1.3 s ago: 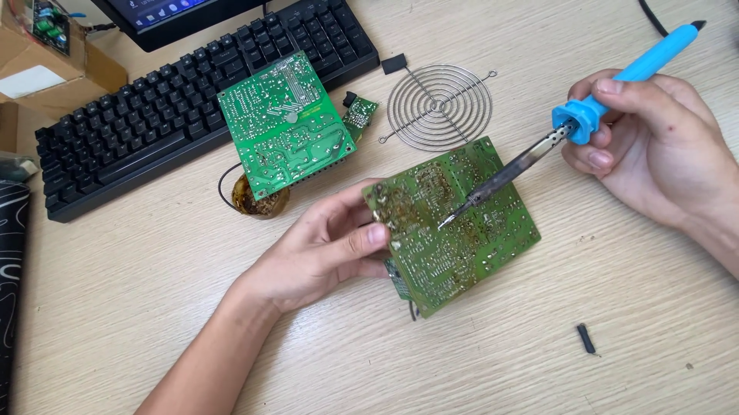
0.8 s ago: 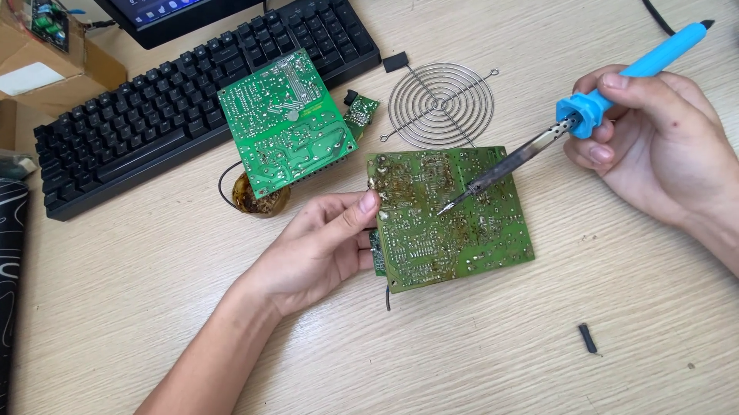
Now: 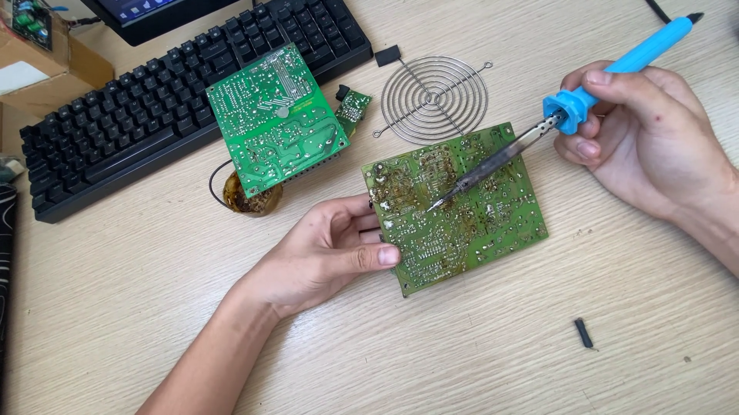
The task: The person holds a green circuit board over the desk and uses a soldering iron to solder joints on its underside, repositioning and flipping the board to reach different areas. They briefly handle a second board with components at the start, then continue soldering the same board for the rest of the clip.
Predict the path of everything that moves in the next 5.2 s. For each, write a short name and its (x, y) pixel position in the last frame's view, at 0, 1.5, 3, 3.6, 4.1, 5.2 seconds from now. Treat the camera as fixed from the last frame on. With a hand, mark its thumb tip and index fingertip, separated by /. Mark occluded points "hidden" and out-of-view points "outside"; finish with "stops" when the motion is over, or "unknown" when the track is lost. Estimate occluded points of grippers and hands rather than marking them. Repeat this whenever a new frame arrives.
olive green circuit board with brown flux stains: (455, 209) (442, 175) stops
soldering iron with blue handle: (567, 110) (563, 99) (563, 100) (556, 100) stops
left hand: (397, 261)/(421, 207) (382, 220)/(404, 192) (381, 219)/(407, 190) (384, 220)/(409, 190) (380, 214)/(409, 184) (378, 208)/(409, 187)
right hand: (587, 77)/(569, 101) (587, 72)/(574, 83) (586, 73)/(572, 80) (581, 78)/(569, 86) (581, 76)/(573, 82) (580, 74)/(571, 90)

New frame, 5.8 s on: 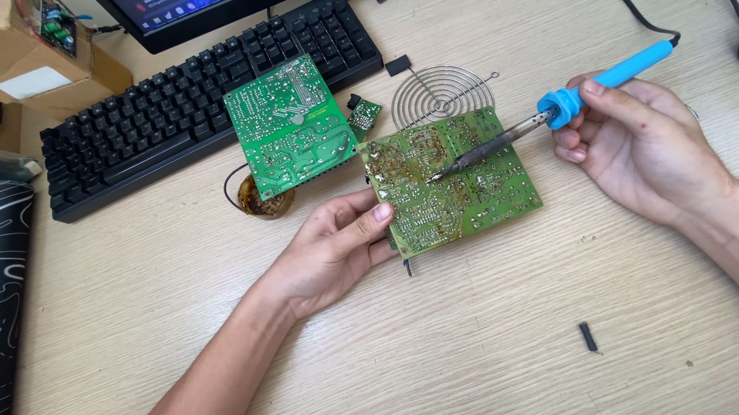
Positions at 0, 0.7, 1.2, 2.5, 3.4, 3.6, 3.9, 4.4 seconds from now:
olive green circuit board with brown flux stains: (450, 181) (450, 183) (457, 187) (458, 186) (452, 185) (448, 189) (446, 192) (440, 196)
soldering iron with blue handle: (559, 108) (558, 109) (566, 104) (562, 109) (563, 115) (565, 116) stops
left hand: (388, 214)/(417, 195) (388, 212)/(420, 204) (386, 210)/(420, 200) (387, 210)/(420, 200) (395, 228)/(424, 205) (396, 233)/(425, 207) (398, 235)/(429, 206) (400, 238)/(430, 203)
right hand: (582, 87)/(577, 107) (581, 87)/(573, 103) (592, 80)/(577, 88) (587, 87)/(572, 95) (588, 92)/(563, 96) (592, 92)/(566, 96) (601, 89)/(572, 94) (599, 95)/(567, 99)

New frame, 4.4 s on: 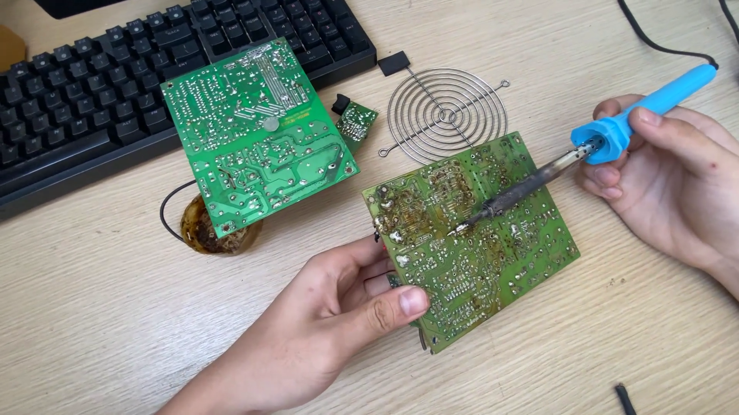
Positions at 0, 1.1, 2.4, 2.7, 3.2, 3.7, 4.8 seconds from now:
right hand: (637, 117)/(597, 119) (635, 115)/(595, 124) (634, 117)/(598, 125) (633, 119)/(598, 126) (629, 120)/(596, 125) (634, 115)/(609, 133) (629, 114)/(600, 130)

